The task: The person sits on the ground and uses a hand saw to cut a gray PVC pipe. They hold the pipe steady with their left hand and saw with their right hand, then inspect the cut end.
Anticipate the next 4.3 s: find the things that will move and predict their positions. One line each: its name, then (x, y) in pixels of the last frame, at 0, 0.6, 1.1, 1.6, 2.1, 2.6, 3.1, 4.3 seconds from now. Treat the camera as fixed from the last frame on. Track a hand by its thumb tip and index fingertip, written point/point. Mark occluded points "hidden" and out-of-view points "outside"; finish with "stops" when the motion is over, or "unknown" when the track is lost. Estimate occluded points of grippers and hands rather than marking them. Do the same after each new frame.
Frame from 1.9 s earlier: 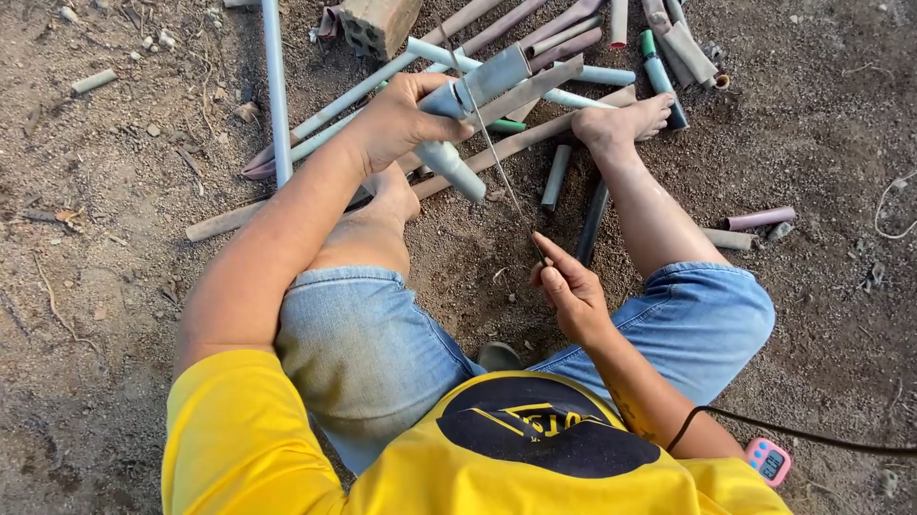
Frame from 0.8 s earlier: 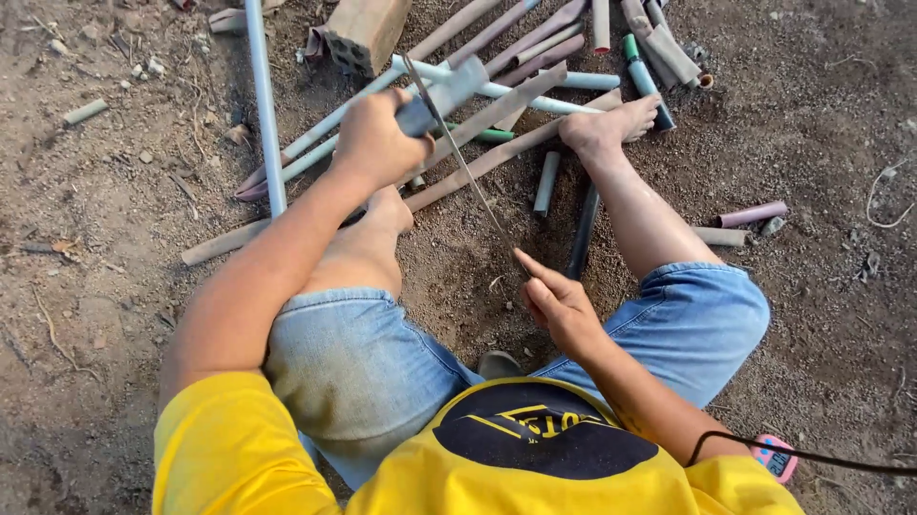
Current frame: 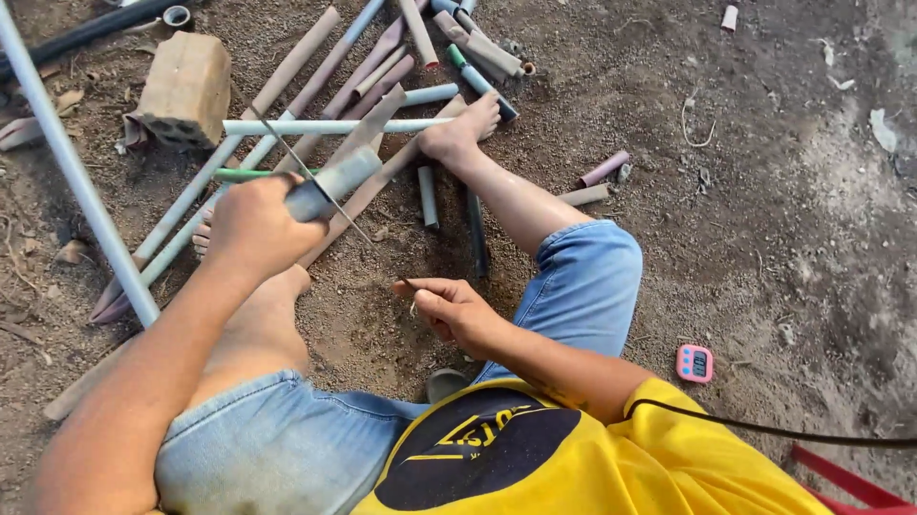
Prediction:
gray PVC pipe with elbow fitting: (317, 195) (334, 207) (272, 159) (337, 193) (325, 183) (279, 177) (243, 157) (279, 166)
hand saw with black handle: (344, 213) (347, 216) (332, 213) (349, 198) (351, 202) (324, 207) (341, 203) (331, 189)
left hand: (313, 216)/(301, 205) (328, 230)/(317, 216) (289, 195)/(268, 175) (328, 222)/(322, 207) (326, 214)/(323, 195) (288, 206)/(276, 190) (257, 181)/(234, 153) (296, 187)/(278, 166)
right hand: (420, 296)/(399, 285) (419, 297)/(397, 291) (425, 297)/(405, 301) (425, 283)/(405, 283) (426, 283)/(405, 285) (420, 286)/(402, 294) (442, 279)/(419, 289) (416, 282)/(393, 229)

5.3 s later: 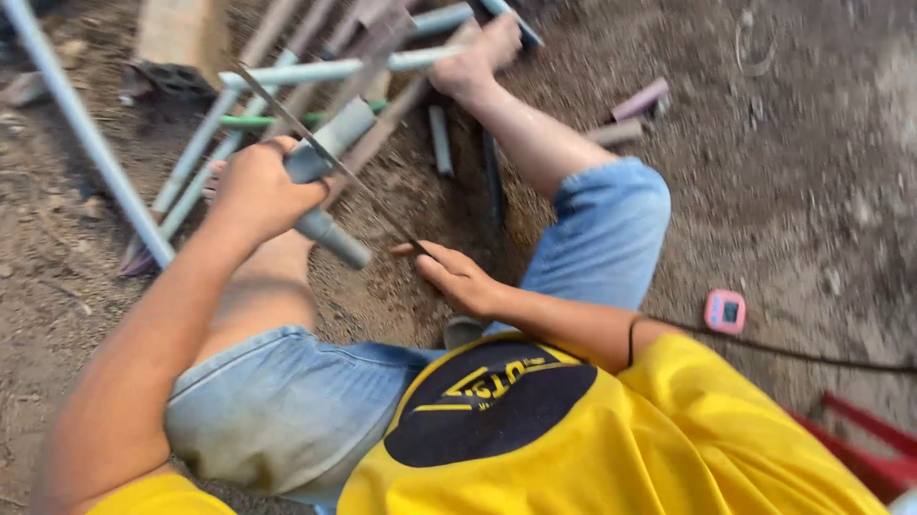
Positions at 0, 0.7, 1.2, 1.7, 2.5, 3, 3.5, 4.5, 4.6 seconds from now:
gray PVC pipe with elbow fitting: (312, 159) (320, 173) (313, 170) (318, 145) (331, 154) (335, 157) (355, 184) (345, 177) (334, 166)
hand saw with black handle: (348, 175) (359, 175) (340, 166) (361, 183) (373, 179) (373, 175) (337, 133) (308, 152) (315, 155)
left hand: (321, 187)/(304, 173) (333, 189)/(310, 178) (327, 190)/(309, 179) (337, 175)/(310, 163) (334, 179)/(318, 169) (337, 193)/(320, 175) (359, 220)/(351, 206) (361, 217)/(360, 193) (352, 210)/(338, 189)
right hand: (423, 254)/(396, 253) (431, 246)/(406, 263) (420, 249)/(402, 270) (441, 261)/(439, 292) (448, 258)/(431, 279) (449, 249)/(425, 270) (442, 223)/(419, 237) (433, 228)/(416, 233) (428, 240)/(416, 244)

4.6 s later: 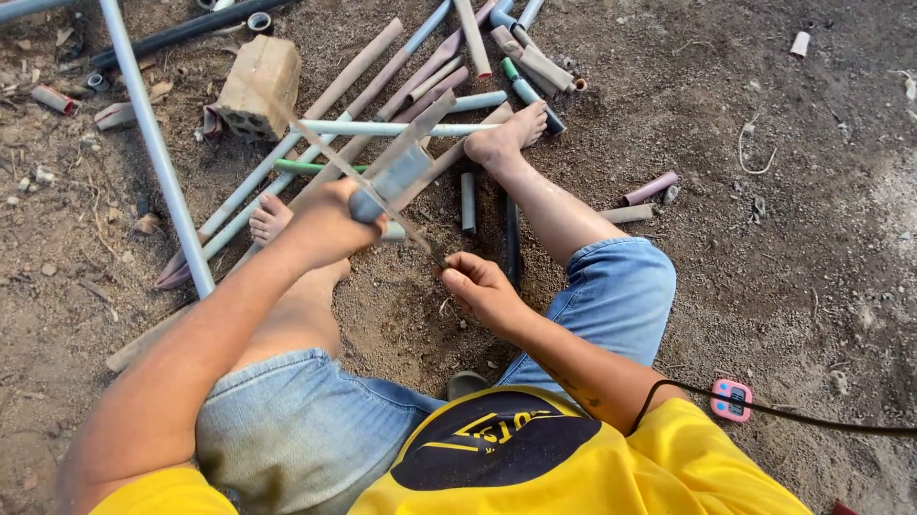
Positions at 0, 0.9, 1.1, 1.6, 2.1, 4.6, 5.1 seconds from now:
gray PVC pipe with elbow fitting: (375, 197) (358, 172) (345, 167) (378, 194) (365, 177) hidden (316, 243)
hand saw with black handle: (361, 186) (393, 219) (388, 210) (386, 195) (398, 210) hidden (398, 225)
left hand: (384, 236)/(375, 218) (330, 202)/(332, 195) (319, 196)/(322, 184) (347, 218)/(354, 204) (337, 203)/(336, 193) unknown
right hand: (449, 272)/(437, 276) (447, 300)/(439, 321) (456, 292)/(445, 315) (447, 273)/(431, 298) (453, 289)/(443, 309) (414, 257)/(385, 222) (402, 238)/(385, 226)

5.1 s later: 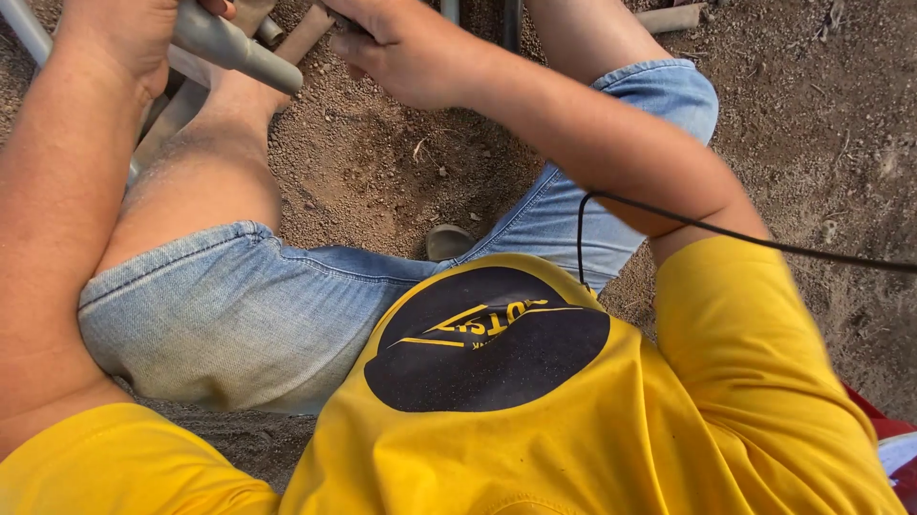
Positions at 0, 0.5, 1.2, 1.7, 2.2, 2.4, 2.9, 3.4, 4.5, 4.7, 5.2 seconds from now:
gray PVC pipe with elbow fitting: (215, 37) (126, 1) (137, 25) outside outside outside outside outside outside outside outside
hand saw with black handle: (338, 17) (288, 2) outside outside outside outside outside outside (323, 41) (319, 42) (332, 50)
left hand: (196, 3)/outside outside outside outside outside outside outside (310, 16)/outside (274, 4)/outside outside (295, 38)/(265, 3)
right hand: (345, 43)/(316, 17) (291, 24)/outside (344, 73)/outside (347, 64)/outside (385, 73)/outside (412, 100)/(379, 52) (431, 120)/(386, 123) (423, 125)/(396, 146) (422, 165)/(417, 198) (427, 176)/(421, 203) (424, 166)/(415, 195)

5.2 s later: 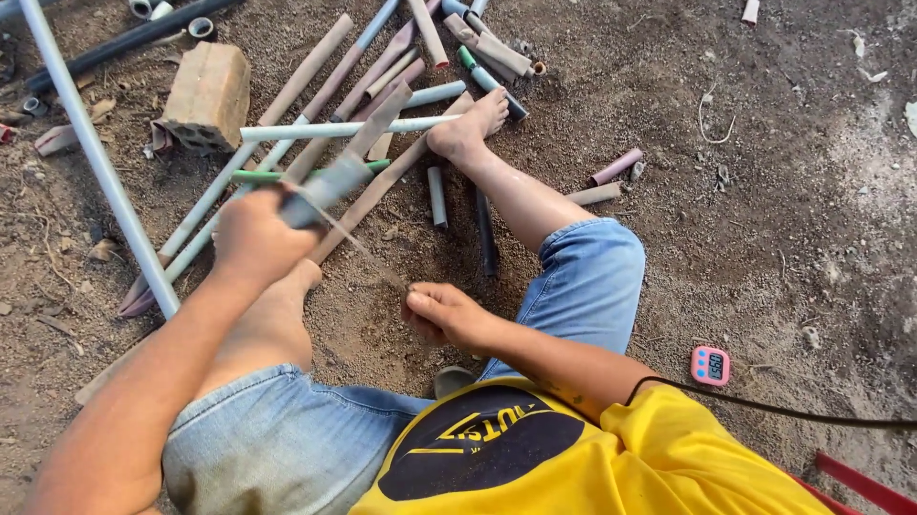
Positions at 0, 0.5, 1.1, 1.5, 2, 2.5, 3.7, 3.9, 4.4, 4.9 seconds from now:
gray PVC pipe with elbow fitting: (309, 203) (331, 216) (308, 192) (294, 188) (280, 184) (249, 170) (291, 177) (289, 175) (300, 179) (289, 181)
hand saw with black handle: (341, 230) (343, 227) (343, 225) (338, 226) (329, 225) (344, 240) (352, 213) (348, 210) (356, 218) (344, 223)
left hand: (319, 229)/(301, 214) (329, 238)/(316, 222) (318, 221)/(300, 207) (308, 217)/(288, 209) (290, 207)/(275, 195) (268, 191)/(252, 167) (297, 188)/(280, 197) (300, 186)/(278, 195) (318, 187)/(286, 203) (295, 201)/(275, 196)
right hand: (411, 294)/(408, 318) (405, 291)/(407, 316) (408, 291)/(411, 317) (407, 288)/(412, 314) (405, 290)/(406, 316) (437, 314)/(424, 314) (430, 287)/(400, 278) (435, 290)/(404, 274) (448, 296)/(425, 268) (429, 299)/(407, 268)

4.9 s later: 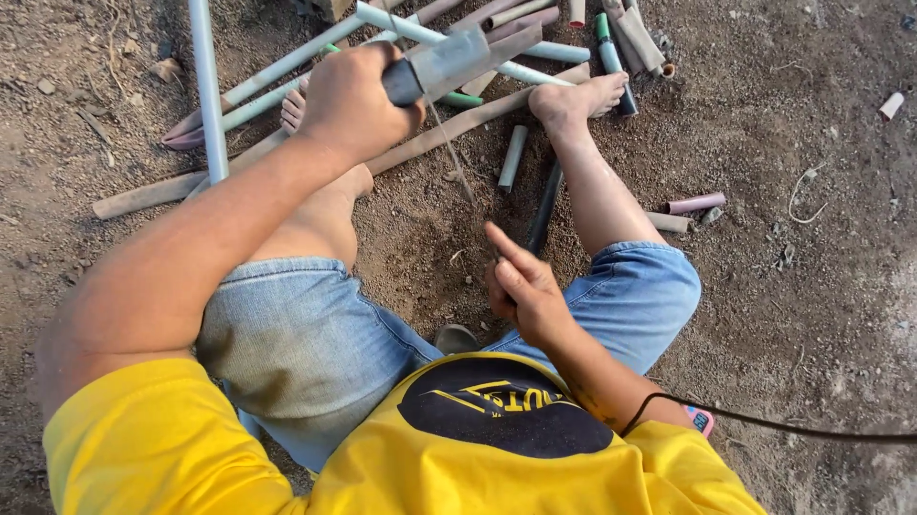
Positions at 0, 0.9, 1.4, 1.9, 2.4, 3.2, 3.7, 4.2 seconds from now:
gray PVC pipe with elbow fitting: (417, 77) (468, 110) (470, 121) (466, 133) (471, 116) (456, 82) (451, 76) (445, 80)
hand saw with black handle: (450, 149) (434, 132) (430, 138) (427, 141) (429, 135) (472, 123) (470, 122) (464, 119)
left hand: (412, 102)/(396, 87) (461, 146)/(472, 109) (468, 159)/(475, 122) (462, 165)/(477, 133) (470, 153)/(480, 113) (453, 110)/(455, 69) (445, 101)/(441, 74) (442, 105)/(431, 82)
right hand: (499, 264)/(489, 223) (462, 285)/(465, 236) (457, 289)/(456, 251) (452, 291)/(448, 256) (467, 270)/(451, 260) (498, 238)/(483, 243) (507, 252)/(492, 238) (503, 246)/(477, 231)

